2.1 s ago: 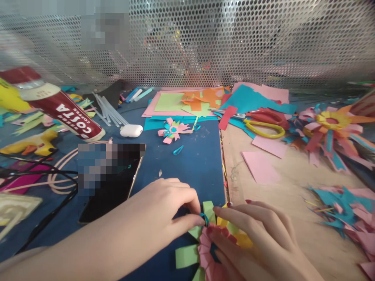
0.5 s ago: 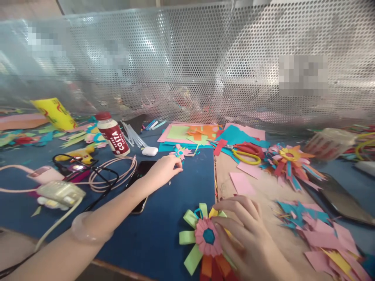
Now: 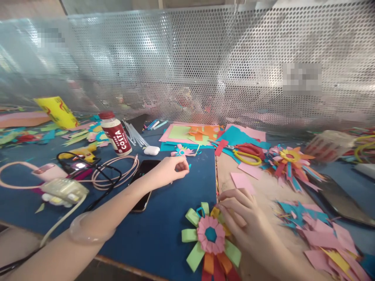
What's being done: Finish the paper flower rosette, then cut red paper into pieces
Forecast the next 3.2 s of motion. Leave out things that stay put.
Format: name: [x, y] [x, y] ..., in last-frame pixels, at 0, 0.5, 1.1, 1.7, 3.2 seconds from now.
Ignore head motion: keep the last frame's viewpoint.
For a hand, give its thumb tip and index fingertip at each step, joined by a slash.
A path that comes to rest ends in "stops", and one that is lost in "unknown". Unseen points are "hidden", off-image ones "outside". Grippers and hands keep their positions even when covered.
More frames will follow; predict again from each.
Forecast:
small blue paper loop: [189, 166] [190, 169] [194, 218] [197, 223] [198, 222]
left hand: [190, 172]/[188, 174] [189, 172]/[187, 168] [190, 219]/[189, 218] [194, 221]/[194, 224] [195, 225]/[196, 225]
right hand: [225, 208]/[218, 212] [216, 215]/[213, 210] [229, 204]/[220, 201] [234, 208]/[222, 202] [233, 212]/[222, 207]

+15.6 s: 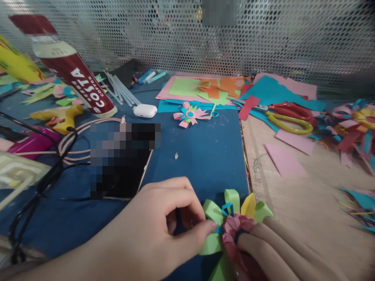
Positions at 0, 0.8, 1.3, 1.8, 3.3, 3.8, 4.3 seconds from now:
left hand: [210, 223]/[203, 236] [210, 225]/[203, 238] [210, 225]/[200, 240] [208, 234]/[213, 224] [213, 234]/[222, 234] [216, 229]/[224, 236] [215, 228]/[224, 240]

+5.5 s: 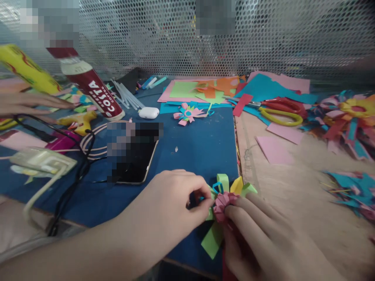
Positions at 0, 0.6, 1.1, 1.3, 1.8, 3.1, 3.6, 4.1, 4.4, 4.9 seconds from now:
small blue paper loop: [203, 199] [207, 201] [209, 196] [208, 201] [215, 200] hidden hidden hidden hidden hidden
left hand: [208, 200]/[212, 206] [212, 202]/[212, 209] [219, 206]/[212, 194] [203, 204]/[212, 185] [206, 214]/[212, 208] [211, 213]/[219, 208] [210, 211]/[214, 207] stops
right hand: [230, 224]/[227, 231] [233, 230]/[227, 232] [232, 231]/[228, 232] [230, 229]/[227, 231] [229, 227]/[227, 232] [227, 228]/[226, 232] [229, 227]/[226, 231] [229, 228]/[228, 234] [228, 227]/[228, 233] [229, 229]/[220, 220]

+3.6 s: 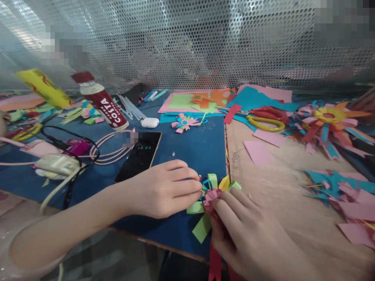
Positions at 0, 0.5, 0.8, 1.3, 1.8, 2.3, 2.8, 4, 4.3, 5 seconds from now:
paper flower rosette with green loops and red tails: [214, 203] [214, 202] [214, 203] [215, 202] [214, 203] [216, 203] [216, 204] [220, 205] [219, 200] [240, 142]
small blue paper loop: hidden hidden hidden hidden [199, 191] [201, 192] [199, 195] [199, 191] [202, 182] hidden
left hand: [197, 200]/[202, 200] [196, 198]/[205, 200] [196, 199]/[202, 199] [197, 199]/[204, 200] [189, 188]/[200, 182] [197, 188]/[191, 193] [192, 196]/[188, 201] [199, 211]/[187, 204] [199, 195]/[192, 191] [225, 128]/[224, 123]
right hand: [215, 217]/[214, 221] [215, 218]/[215, 223] [214, 216]/[215, 222] [215, 218]/[208, 211] [213, 219]/[203, 204] [215, 222]/[206, 205] [220, 223]/[209, 209] [234, 187]/[229, 173] [238, 178]/[232, 166] [248, 138]/[249, 124]

